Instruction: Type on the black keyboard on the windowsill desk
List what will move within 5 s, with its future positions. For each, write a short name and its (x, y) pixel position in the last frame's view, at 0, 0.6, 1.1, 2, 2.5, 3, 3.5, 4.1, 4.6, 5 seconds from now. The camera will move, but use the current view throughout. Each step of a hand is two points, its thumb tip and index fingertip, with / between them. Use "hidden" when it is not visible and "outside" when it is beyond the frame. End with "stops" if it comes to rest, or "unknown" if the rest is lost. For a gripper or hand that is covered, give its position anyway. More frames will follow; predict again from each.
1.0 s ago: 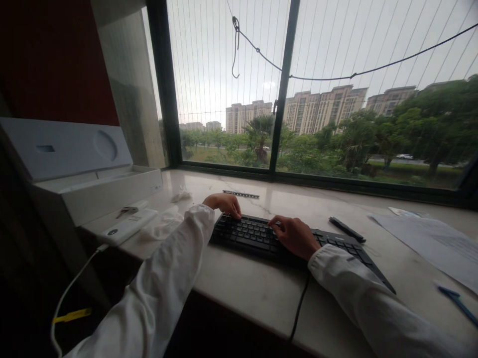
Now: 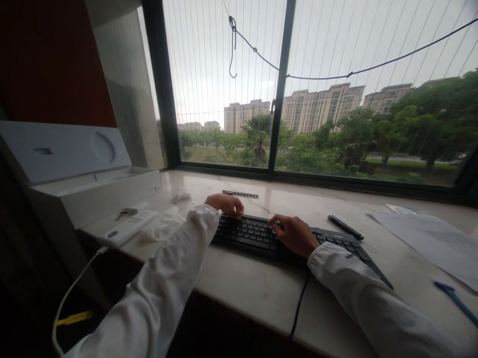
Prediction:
small black keycap: hidden hidden hidden hidden (226, 193) (232, 193) (235, 191) (236, 189) (226, 210) (230, 216)
left hand: (239, 222)/(238, 218) (239, 221)/(240, 218) (239, 224)/(238, 219) (238, 226)/(235, 211) (227, 197)/(223, 195) (233, 195)/(230, 195) (235, 193)/(233, 195) (236, 188)/(235, 188) (227, 210)/(228, 206) (229, 219)/(232, 217)
right hand: (273, 225)/(269, 224) (273, 225)/(269, 225) (272, 225)/(269, 224) (273, 224)/(270, 223) (278, 222)/(274, 221) (279, 222)/(278, 224) (280, 222)/(277, 224) (279, 222)/(275, 221) (272, 218)/(269, 215) (246, 217)/(244, 215)

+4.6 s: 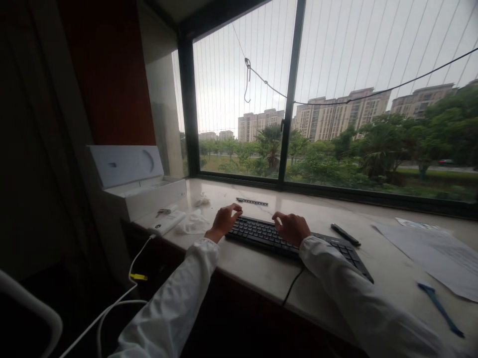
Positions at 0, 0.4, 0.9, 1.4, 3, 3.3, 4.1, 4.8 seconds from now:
left hand: (241, 213)/(242, 210) (242, 220)/(245, 219) stops
right hand: (277, 221)/(275, 218) (256, 219)/(255, 218) (253, 221)/(254, 222) (252, 221)/(253, 222) (248, 222)/(251, 227) stops

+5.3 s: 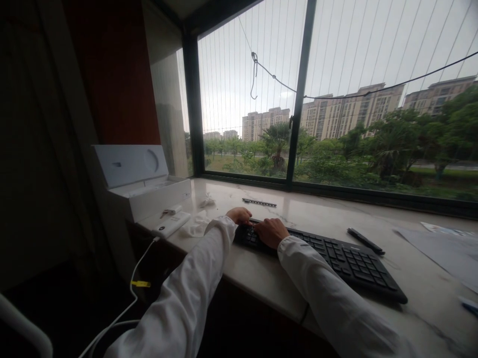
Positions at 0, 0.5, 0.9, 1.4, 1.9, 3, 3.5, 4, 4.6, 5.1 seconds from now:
small black keycap: (244, 200) (244, 200) (244, 200) (244, 200) (243, 201) (243, 211) (252, 213) (248, 223) stops
right hand: (256, 227)/(260, 231) (262, 221)/(261, 223) (258, 221)/(260, 224) (261, 220)/(263, 224) (261, 219)/(263, 224) (262, 221)/(265, 226) (261, 221)/(264, 226) (257, 223)/(261, 227) (256, 226)/(250, 220) (257, 226)/(251, 220)

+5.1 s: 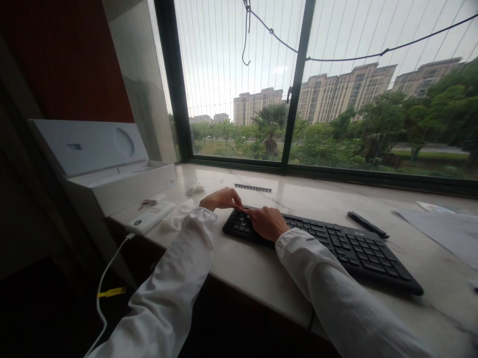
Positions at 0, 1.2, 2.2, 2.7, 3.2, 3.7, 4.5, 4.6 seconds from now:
small black keycap: (241, 210) (240, 210) (241, 209) (236, 199) (235, 197) (240, 197) (238, 206) (239, 206)
left hand: (242, 211)/(243, 209) (245, 213)/(235, 207) (244, 213)/(237, 206) (239, 199)/(233, 200) (234, 198)/(236, 198) (241, 199)/(240, 197) (240, 207)/(240, 207) (241, 207)/(240, 208)
right hand: (252, 215)/(245, 209) (255, 217)/(245, 209) (253, 216)/(247, 215) (255, 214)/(249, 212) (258, 213)/(253, 213) stops

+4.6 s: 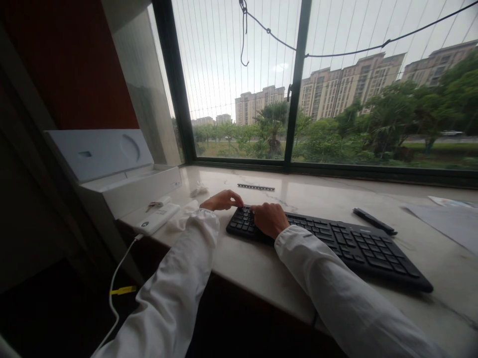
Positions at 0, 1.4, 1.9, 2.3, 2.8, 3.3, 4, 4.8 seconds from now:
left hand: (244, 207)/(243, 208) (243, 209)/(240, 208) (244, 211)/(238, 208) (242, 211)/(238, 207) (241, 214)/(237, 209) (243, 216)/(238, 209) (234, 186)/(236, 181) (245, 186)/(241, 185)
right hand: (258, 212)/(255, 214) (257, 214)/(250, 211) (257, 215)/(250, 212) (257, 215)/(250, 213) (256, 218)/(247, 213) (257, 218)/(244, 209) (266, 210)/(263, 212) (266, 210)/(263, 212)

